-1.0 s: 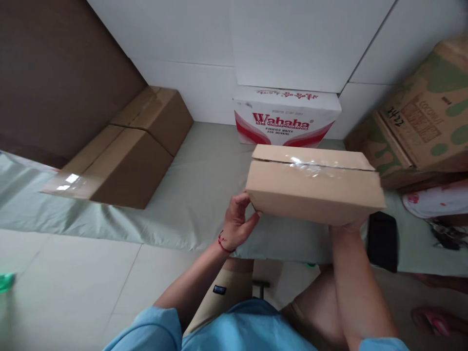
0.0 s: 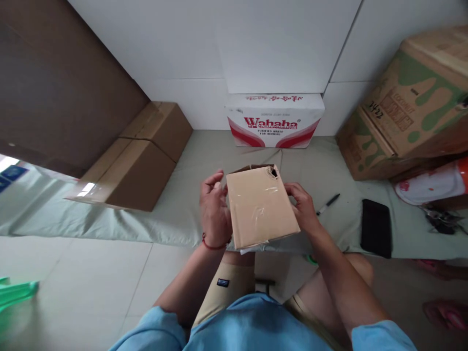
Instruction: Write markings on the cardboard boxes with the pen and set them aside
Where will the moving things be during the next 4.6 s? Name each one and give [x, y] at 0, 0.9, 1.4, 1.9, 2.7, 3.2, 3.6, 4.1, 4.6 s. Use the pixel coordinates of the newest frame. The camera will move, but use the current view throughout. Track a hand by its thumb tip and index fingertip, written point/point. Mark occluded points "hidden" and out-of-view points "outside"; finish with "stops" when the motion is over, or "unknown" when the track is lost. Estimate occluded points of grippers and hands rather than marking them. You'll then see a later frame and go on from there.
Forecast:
pen with a black grip: [329, 204] [331, 210] [323, 200] [328, 162] [295, 158] [295, 157] [298, 160] [305, 162] [302, 161]
left hand: [219, 182]/[225, 177] [297, 249]/[281, 198] [289, 243]/[291, 202] [290, 244]/[291, 205] [288, 241]/[292, 204] [288, 240]/[293, 207] stops
right hand: [280, 195]/[276, 193] [341, 209]/[328, 196] [327, 207]/[332, 211] [310, 149]/[311, 168] [280, 162]/[279, 169] [279, 164]/[280, 172] [280, 165]/[280, 173] [288, 166]/[287, 174] [286, 165]/[284, 171]

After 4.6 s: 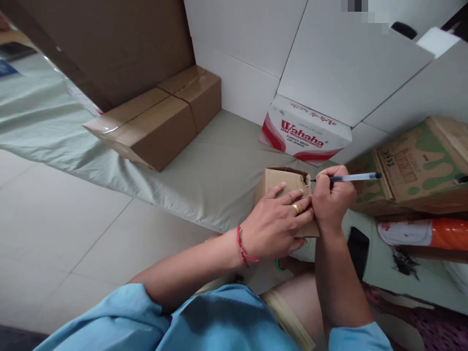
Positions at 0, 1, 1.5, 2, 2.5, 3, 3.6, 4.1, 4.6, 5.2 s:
small taped cardboard box with a corner hole: [287, 200] [287, 200] [287, 200] [287, 200] [287, 200] [287, 200] [287, 200] [285, 200] [310, 218] [371, 200]
pen with a black grip: [346, 178] [318, 210] stops
black smartphone: [358, 253] [355, 242] [353, 252] [345, 253] [329, 218] [322, 216] [350, 244] [346, 239] stops
left hand: [304, 238]/[314, 215] [304, 242]/[313, 216] [304, 242]/[312, 217] [303, 240]/[312, 216] [300, 227]/[298, 227] [299, 228]/[297, 228] [310, 238]/[307, 213] [261, 208]/[263, 193] [293, 259]/[303, 227] [262, 241]/[273, 232]
right hand: [324, 176]/[320, 181] [339, 233]/[365, 238] [344, 246]/[366, 262] [337, 247]/[348, 248] [302, 227]/[344, 215] [295, 225]/[337, 214] [339, 238]/[361, 248] [314, 212]/[332, 196] [313, 238]/[341, 198] [372, 216]/[432, 205]

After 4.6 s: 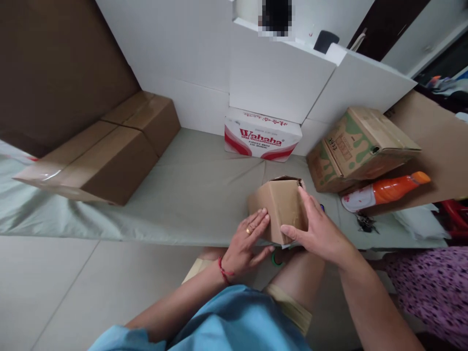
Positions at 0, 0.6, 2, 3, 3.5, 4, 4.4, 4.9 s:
small taped cardboard box with a corner hole: [278, 209] [325, 181] [310, 160] stops
larger plain cardboard box with a corner hole: [94, 163] [94, 163] [191, 177] [234, 182] [241, 171] [247, 170] [255, 170] [244, 157]
left hand: [271, 248]/[270, 218] [245, 242]/[253, 231] [153, 201]/[130, 166] [204, 180]/[211, 169] [202, 171]/[221, 177] unknown
right hand: [281, 225]/[298, 186] [326, 194]/[364, 174] [271, 202]/[269, 201] [263, 188]/[261, 176] [273, 185]/[263, 175] [277, 176]/[268, 167] [289, 173]/[280, 170] [283, 174]/[270, 169]

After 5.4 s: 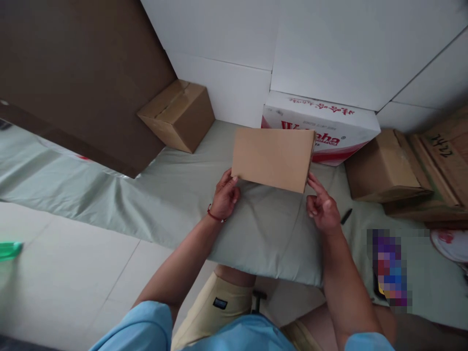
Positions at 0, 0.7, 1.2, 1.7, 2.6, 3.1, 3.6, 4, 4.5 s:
larger plain cardboard box with a corner hole: [273, 159] [299, 160] [290, 155] [287, 166] [313, 216] [308, 217] stops
pen with a black grip: [346, 216] [346, 216] [346, 216] [346, 216] [346, 216] [341, 218] [437, 193] [334, 143] [334, 150]
left hand: [238, 177]/[238, 170] [268, 215]/[277, 200] [277, 207]/[272, 174] [267, 166]/[258, 137] [284, 225]/[280, 237] [279, 218]/[298, 197] [278, 217]/[293, 207] [274, 214]/[291, 211] [275, 214]/[292, 212]
right hand: [326, 202]/[308, 180] [335, 190]/[335, 178] [331, 191]/[328, 181] [348, 189]/[329, 184] [314, 249]/[311, 252] [348, 220]/[340, 216] [401, 186]/[404, 195] [301, 152]/[308, 160] [304, 158]/[305, 167]

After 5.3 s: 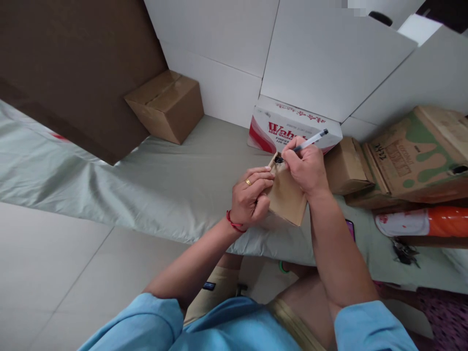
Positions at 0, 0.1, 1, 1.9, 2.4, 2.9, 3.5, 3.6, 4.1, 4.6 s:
pen with a black grip: [305, 144] [304, 144] [307, 145] [310, 145] [344, 152] [319, 212] [315, 205] stops
black smartphone: [350, 232] [350, 232] [350, 232] [350, 232] [350, 232] [350, 232] [348, 241] [348, 243] [355, 245] hidden
left hand: [263, 193]/[276, 191] [263, 193]/[276, 192] [265, 194]/[278, 191] [264, 194]/[276, 191] [264, 193]/[276, 191] [266, 193]/[278, 191] [276, 196]/[282, 192] [286, 208]/[283, 193] [281, 219]/[286, 196] [286, 218]/[298, 204]
right hand: [286, 152]/[287, 159] [285, 153]/[288, 159] [293, 149]/[292, 155] [293, 150]/[293, 158] [329, 147]/[325, 147] [320, 218]/[325, 207] [333, 240]/[350, 249] [334, 240]/[351, 249] [339, 232]/[343, 230] [276, 215]/[313, 197]

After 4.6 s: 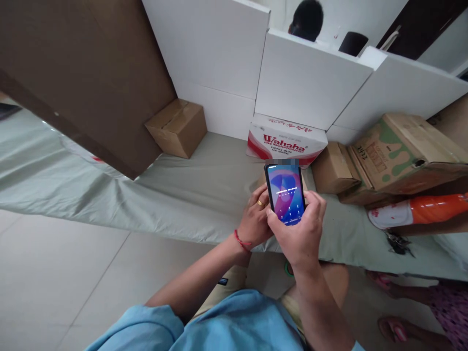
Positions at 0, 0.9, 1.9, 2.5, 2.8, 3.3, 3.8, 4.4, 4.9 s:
larger plain cardboard box with a corner hole: [284, 191] [283, 192] [294, 202] [394, 156] [369, 141] [351, 144] stops
small tape-sealed cardboard box: [177, 128] [177, 128] [177, 128] [177, 128] [177, 128] [177, 128] [183, 155] [261, 173] [257, 171]
black smartphone: [285, 194] [331, 228] [331, 234] stops
left hand: [282, 212]/[290, 199] [287, 219]/[283, 195] [277, 231]/[300, 219] [229, 228]/[236, 219] [195, 213]/[196, 204] [194, 135]/[151, 113] [184, 165]/[147, 136] [237, 181]/[230, 152] [229, 164]/[234, 168]
right hand: [272, 208]/[299, 191] [324, 229]/[341, 232] [304, 211]/[328, 184] [377, 185]/[451, 171] [353, 172]/[393, 160] [345, 215]/[367, 201] [336, 238]/[338, 235] [285, 180]/[282, 173] [285, 186]/[281, 179]

